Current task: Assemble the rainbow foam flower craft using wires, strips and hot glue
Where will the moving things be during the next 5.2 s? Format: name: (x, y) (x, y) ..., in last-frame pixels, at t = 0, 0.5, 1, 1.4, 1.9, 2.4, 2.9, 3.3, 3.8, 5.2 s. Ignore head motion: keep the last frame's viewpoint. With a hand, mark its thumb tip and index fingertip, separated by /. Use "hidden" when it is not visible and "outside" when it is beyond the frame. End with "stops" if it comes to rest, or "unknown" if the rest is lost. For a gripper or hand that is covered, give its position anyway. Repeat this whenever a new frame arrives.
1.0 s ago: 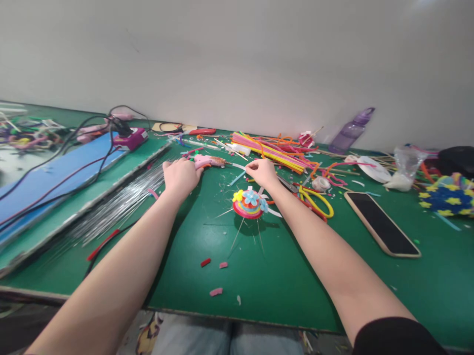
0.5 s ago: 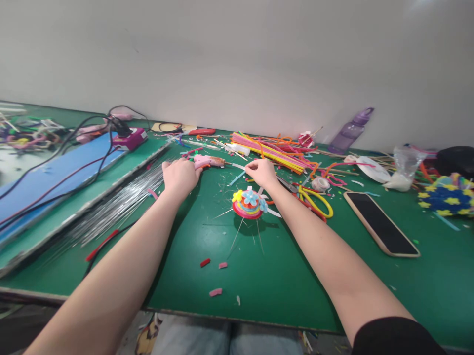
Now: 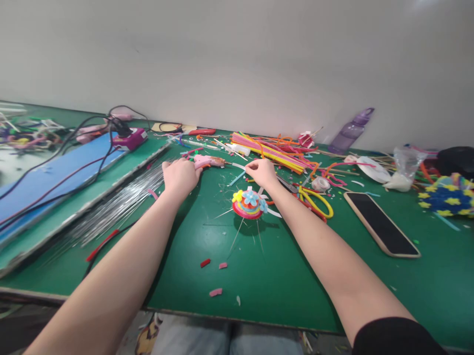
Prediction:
short white strip: (239, 166) (239, 166) (239, 166) (239, 165) (240, 165) (240, 164) (240, 162) (248, 148) (274, 118) (303, 251)
left hand: (201, 170)/(193, 174) (201, 169)/(193, 174) (202, 170)/(194, 175) (204, 171)/(195, 176) (207, 171)/(195, 176) (208, 171)/(195, 176) (209, 169)/(195, 176) (202, 161)/(193, 165) (195, 157)/(194, 153) (282, 296)/(286, 279)
right hand: (246, 170)/(244, 171) (246, 170)/(244, 171) (246, 170)/(244, 171) (245, 170)/(244, 171) (246, 169)/(244, 170) (247, 168)/(245, 170) (247, 166)/(245, 168) (254, 155)/(252, 158) (280, 127)/(277, 127) (320, 268)/(313, 264)

